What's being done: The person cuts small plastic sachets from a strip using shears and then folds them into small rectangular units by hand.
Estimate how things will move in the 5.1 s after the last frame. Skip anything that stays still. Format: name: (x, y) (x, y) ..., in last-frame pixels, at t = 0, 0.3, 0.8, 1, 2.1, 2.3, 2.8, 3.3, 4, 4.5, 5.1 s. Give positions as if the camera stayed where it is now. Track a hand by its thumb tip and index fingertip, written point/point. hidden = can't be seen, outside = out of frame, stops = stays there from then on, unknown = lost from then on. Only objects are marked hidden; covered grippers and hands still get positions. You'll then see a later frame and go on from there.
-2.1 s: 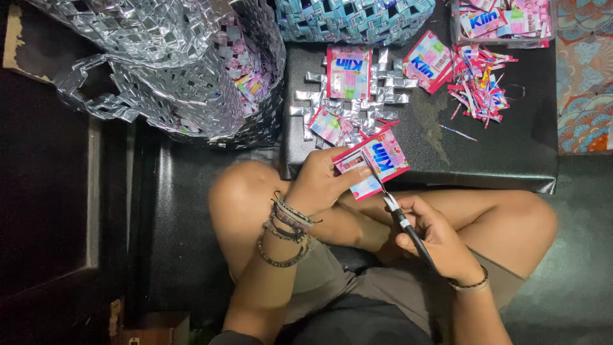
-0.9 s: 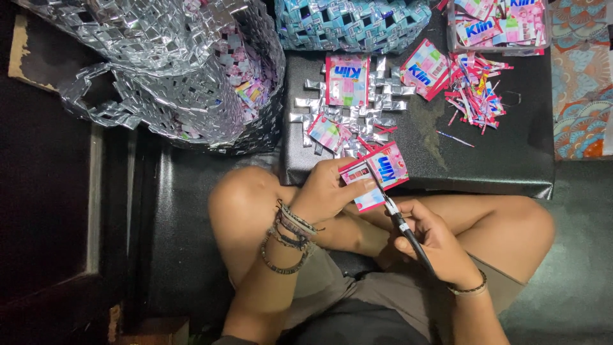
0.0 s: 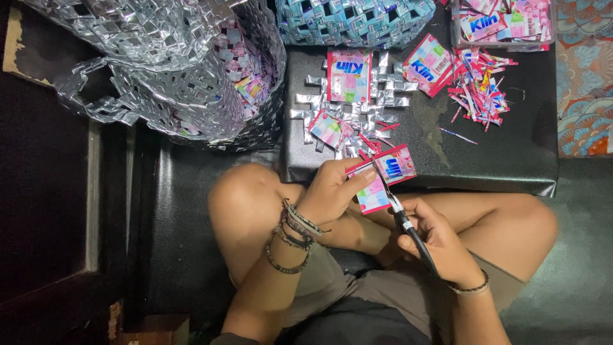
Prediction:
black and white shears: (398, 211) (399, 211) (399, 210) (398, 209) (428, 159) (429, 153) (429, 149) (433, 148) stops
pink patterned sachet half: (369, 189) (370, 192) (371, 193) (371, 193) (347, 159) (354, 154) (360, 146) (357, 139) (362, 150) (362, 149) (356, 136)
left hand: (370, 176)/(378, 177) (371, 178)/(375, 185) (371, 181)/(373, 189) (372, 182)/(377, 188) (342, 159)/(344, 164) (337, 160)/(347, 158) (333, 145)/(350, 151) (334, 143)/(349, 147) (358, 155)/(353, 182) (354, 156)/(356, 176) (349, 152)/(366, 167)
right hand: (397, 240)/(392, 212) (398, 240)/(392, 211) (397, 239)/(391, 209) (394, 237)/(390, 208) (409, 193)/(443, 159) (427, 189)/(449, 150) (429, 185)/(446, 148) (380, 170)/(392, 148) (354, 165)/(376, 132) (363, 164)/(375, 124) (427, 147)/(427, 129)

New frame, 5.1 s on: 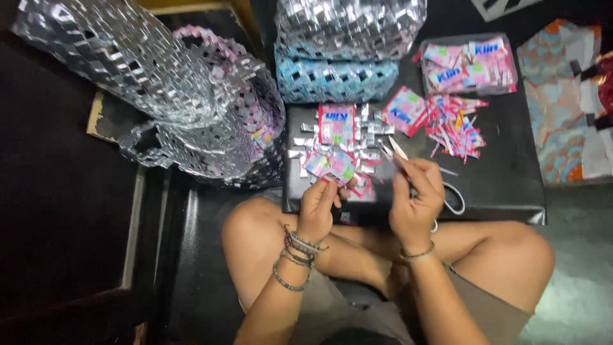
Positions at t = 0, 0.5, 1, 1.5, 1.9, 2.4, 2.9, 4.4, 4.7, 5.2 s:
pink patterned sachet half: (340, 167) (334, 157) (347, 161) (339, 176) (334, 175) (337, 189) (337, 189) (346, 189) (353, 185) (337, 183)
left hand: (335, 179)/(351, 192) (325, 174)/(341, 169) (339, 183)/(350, 187) (337, 186)/(341, 186) (335, 180)/(328, 194) (338, 182)/(332, 196) (332, 181)/(326, 199) (332, 181)/(333, 187) (340, 184)/(338, 184) (336, 185)/(340, 191)
right hand: (397, 172)/(394, 157) (388, 181)/(389, 148) (350, 178)/(354, 178) (331, 190)/(340, 198) (334, 194)/(344, 201) (339, 194)/(344, 211) (349, 187)/(350, 208) (355, 194)/(350, 201) (361, 189)/(355, 199) (362, 209)/(352, 203)

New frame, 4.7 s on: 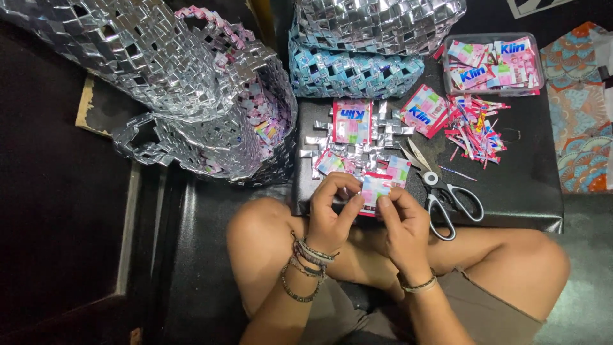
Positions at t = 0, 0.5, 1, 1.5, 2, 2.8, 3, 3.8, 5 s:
black and white shears: (434, 182) (434, 182) (434, 182) (452, 193) (420, 230) (415, 229) (415, 229) (413, 227) (430, 193)
pink patterned sachet half: (374, 194) (357, 190) (351, 190) (356, 191) (365, 201) (368, 204) (369, 204) (370, 205) (381, 198)
left hand: (364, 194)/(360, 193) (356, 192)/(359, 198) (362, 193)/(349, 202) (364, 196)/(358, 193) (370, 209)/(365, 207) (374, 211)/(368, 206) (375, 212)/(370, 207) (376, 212)/(372, 202) (371, 198)/(378, 204)
right hand: (381, 197)/(374, 207) (383, 220)/(372, 212) (440, 216)/(454, 193) (461, 235)/(473, 200) (431, 269)/(427, 230) (423, 262)/(421, 232) (423, 261)/(420, 232) (420, 256)/(418, 228) (407, 209)/(402, 193)

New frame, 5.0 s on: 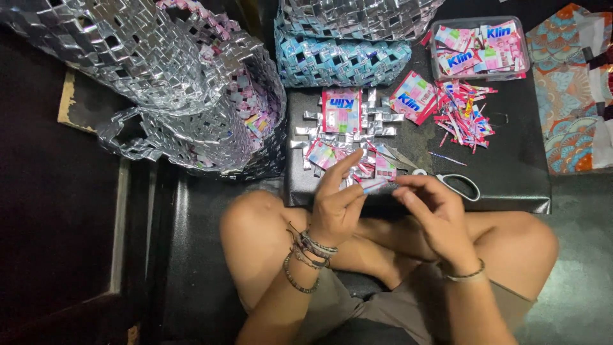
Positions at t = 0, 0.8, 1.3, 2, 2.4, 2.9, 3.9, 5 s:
black and white shears: (424, 179) (424, 179) (424, 179) (428, 179) (428, 180) (428, 192) (407, 212) (438, 178)
pink patterned sachet half: (376, 187) (380, 186) (375, 191) (358, 184) (358, 185) (360, 185) stops
left hand: (366, 186)/(373, 192) (370, 186)/(384, 181) (378, 208)/(378, 206) (359, 187)/(352, 196) (366, 189)/(352, 196) (366, 191)/(351, 198) (370, 196)/(352, 200) (367, 196)/(356, 197)
right hand: (403, 197)/(397, 181) (397, 199)/(394, 195) (377, 213)/(374, 219) (441, 213)/(447, 177) (445, 212)/(452, 174) (441, 228)/(438, 190) (419, 242)/(409, 210) (451, 209)/(461, 185)

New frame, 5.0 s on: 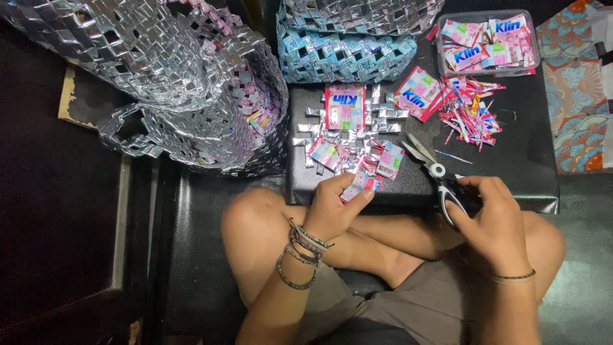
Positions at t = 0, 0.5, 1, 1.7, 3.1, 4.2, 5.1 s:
pink patterned sachet half: (360, 188) (382, 195) (391, 191) (390, 204) (357, 170) (308, 158) (308, 154)
pink patterned sachet half: (328, 153) (328, 153) (328, 153) (328, 153) (307, 157) (305, 165) (306, 163)
left hand: (367, 194)/(356, 195) (379, 193)/(379, 203) (367, 194)/(377, 193) (333, 160)/(321, 133) (301, 159)/(297, 143) (277, 162)/(287, 145) (294, 162)/(294, 147)
right hand: (453, 207)/(463, 183) (418, 208)/(418, 190) (411, 199)/(406, 196) (408, 207)/(407, 202) (374, 165)/(373, 165) (324, 159)/(319, 156) (339, 155)/(327, 150)

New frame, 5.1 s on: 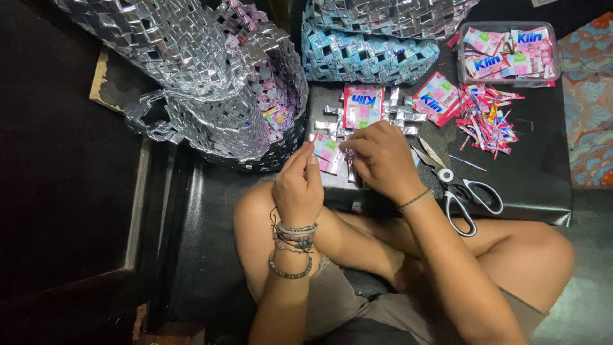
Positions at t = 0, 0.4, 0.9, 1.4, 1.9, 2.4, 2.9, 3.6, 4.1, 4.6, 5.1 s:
pink sachet half with Klin logo: hidden hidden hidden hidden (382, 227) (398, 226) (388, 192) (381, 184) (381, 189) (371, 180) (365, 178)
left hand: (312, 157)/(313, 142) (333, 168)/(335, 170) (350, 170)/(350, 173) (351, 168)/(351, 173) (354, 172)/(356, 176) (377, 187)/(376, 181) (379, 188)/(370, 187) (379, 188)/(371, 202) (379, 189)/(369, 205) (366, 178)/(364, 194) (358, 173)/(359, 189)
right hand: (356, 153)/(345, 148) (362, 232)/(371, 231) (343, 205)/(368, 211) (348, 205)/(366, 207) (376, 209)/(379, 222) (417, 233)/(384, 212) (380, 204)/(381, 202) (383, 191)/(381, 208) (389, 194)/(385, 209) (408, 193)/(414, 190) (406, 180)/(409, 173)

